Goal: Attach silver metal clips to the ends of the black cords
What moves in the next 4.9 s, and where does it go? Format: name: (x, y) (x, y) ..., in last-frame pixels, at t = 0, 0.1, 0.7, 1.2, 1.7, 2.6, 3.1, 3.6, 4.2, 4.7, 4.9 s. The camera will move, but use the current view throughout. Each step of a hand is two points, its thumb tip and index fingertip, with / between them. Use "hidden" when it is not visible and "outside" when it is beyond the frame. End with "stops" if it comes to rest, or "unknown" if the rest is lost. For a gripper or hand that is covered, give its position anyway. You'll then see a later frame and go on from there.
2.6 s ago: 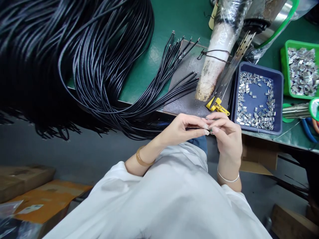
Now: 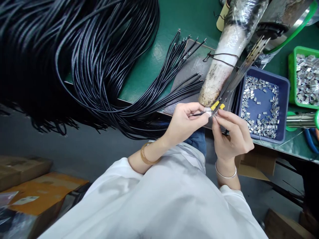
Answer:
left hand: (211, 116)/(210, 117) (211, 115)/(210, 118) (211, 119)/(210, 121) (210, 117)/(210, 119) (210, 118)/(210, 120) (211, 120)/(210, 121) (211, 117)/(211, 118) (212, 119)/(212, 118) (210, 121)/(211, 125) (212, 118)/(214, 118) (210, 119)/(213, 120)
right hand: (214, 119)/(215, 118) (214, 119)/(214, 118) (213, 123)/(215, 126) (212, 121)/(213, 119) (211, 122)/(213, 123) (216, 124)/(218, 126) (214, 123)/(217, 126) (215, 125)/(219, 128) (214, 127)/(218, 130) (214, 121)/(216, 123) (212, 124)/(215, 127)

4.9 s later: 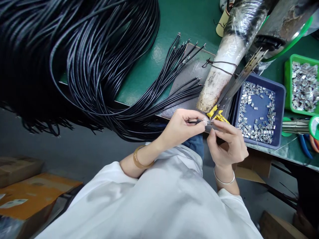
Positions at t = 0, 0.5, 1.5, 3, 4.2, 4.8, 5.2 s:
black cord: (193, 122) (192, 129) (191, 127) (189, 141) hidden hidden hidden
black cord: hidden hidden hidden hidden (191, 126) (195, 131) (194, 134)
silver metal clip: (210, 123) (211, 130) (213, 124) (203, 144) hidden hidden hidden
silver metal clip: hidden hidden hidden hidden (217, 124) (211, 130) (212, 137)
left hand: (208, 125)/(211, 125) (209, 135)/(207, 136) (208, 128)/(209, 127) (196, 141)/(199, 139) (207, 129)/(205, 128) (214, 138)/(206, 142) (211, 140)/(210, 139)
right hand: (210, 129)/(214, 132) (218, 130)/(221, 132) (224, 131)/(229, 129) unknown

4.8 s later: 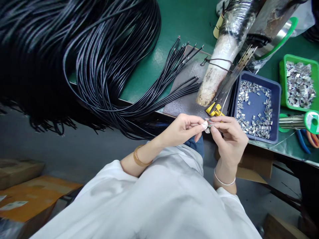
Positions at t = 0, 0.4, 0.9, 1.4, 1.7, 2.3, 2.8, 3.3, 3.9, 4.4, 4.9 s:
black cord: (194, 125) (193, 129) (199, 129) (191, 122) (192, 123) (193, 119) stops
silver metal clip: (210, 124) (211, 131) (210, 126) (206, 123) (206, 123) (209, 118) (209, 114) (208, 117) (208, 118) (209, 116) (210, 112)
left hand: (213, 130)/(206, 136) (210, 133)/(209, 133) (208, 129)/(206, 132) (207, 124)/(203, 125) (208, 125)/(203, 126) (209, 122)/(207, 122) (208, 117)/(206, 119) (208, 118)/(207, 119) (209, 121)/(206, 121) (208, 117)/(205, 120) (207, 116)/(207, 119)
right hand: (211, 127)/(211, 126) (212, 128)/(212, 128) (212, 127)/(211, 126) (225, 127)/(223, 124) (214, 127)/(215, 127) (210, 125)/(213, 126) (210, 121)/(212, 121) (209, 122)/(212, 123) (209, 124)/(211, 125) (210, 121)/(211, 122) (210, 120)/(211, 120)

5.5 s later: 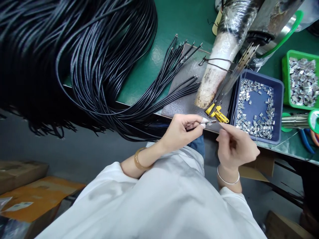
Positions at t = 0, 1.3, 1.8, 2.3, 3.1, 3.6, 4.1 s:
black cord: (192, 126) (192, 119) (191, 121) (190, 141) hidden hidden hidden
black cord: hidden hidden hidden hidden (142, 97) (205, 156) (193, 128)
silver metal clip: (210, 123) (209, 117) (209, 120) (206, 148) hidden hidden hidden
silver metal clip: hidden hidden hidden hidden (246, 111) (234, 115) (216, 122)
left hand: (206, 126)/(207, 129) (208, 118)/(208, 120) (206, 120)/(206, 122) (196, 142)/(200, 140) (150, 89)/(150, 87) (216, 171)/(221, 164) (208, 129)/(205, 128)
right hand: (217, 129)/(217, 125) (211, 122)/(213, 123) (210, 127)/(212, 129) unknown

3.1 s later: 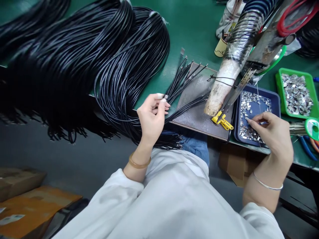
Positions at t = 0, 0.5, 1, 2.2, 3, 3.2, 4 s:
black cord: (158, 106) (214, 159) (202, 134) (203, 137) (200, 130) (201, 130) (203, 129)
silver metal clip: (247, 119) (237, 123) (222, 128) (217, 137) (211, 131) (215, 132) (215, 129)
thin silver solder wire: (258, 96) (253, 101) hidden hidden (223, 133) (219, 137) hidden
left hand: (165, 99)/(164, 97) (225, 173)/(229, 167) (215, 134)/(212, 134) (221, 144)/(215, 147) (216, 133)/(209, 133) (215, 133)/(211, 132) (215, 132)/(213, 134)
right hand: (248, 123)/(253, 123) (251, 123)/(257, 125) (224, 132)/(225, 132) (217, 137)/(218, 137) (221, 136)/(224, 137) (217, 139)/(220, 139) (219, 131)/(220, 131)

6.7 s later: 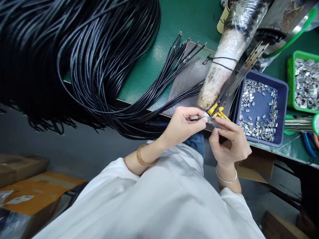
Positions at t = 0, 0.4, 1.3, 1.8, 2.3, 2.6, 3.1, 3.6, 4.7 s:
black cord: (195, 119) (196, 117) (195, 124) (196, 121) (194, 122) (189, 126) (194, 130) (191, 128) (194, 122)
silver metal clip: (211, 119) (212, 117) (210, 129) (212, 118) (211, 120) (213, 125) (206, 129) (213, 125) (212, 118)
left hand: (209, 120)/(209, 122) (210, 118)/(210, 121) (210, 130)/(206, 130) (210, 122)/(209, 123) (210, 122)/(209, 125) (206, 127)/(202, 129) (203, 132)/(203, 135) (209, 127)/(208, 129) (211, 119)/(209, 122)
right hand: (212, 128)/(214, 132) (213, 125)/(214, 124) (215, 131)/(216, 133) (213, 124)/(214, 125) (211, 126)/(212, 129) (230, 131)/(227, 133) (208, 134)/(207, 132) (239, 135)/(249, 128) (213, 123)/(215, 124)

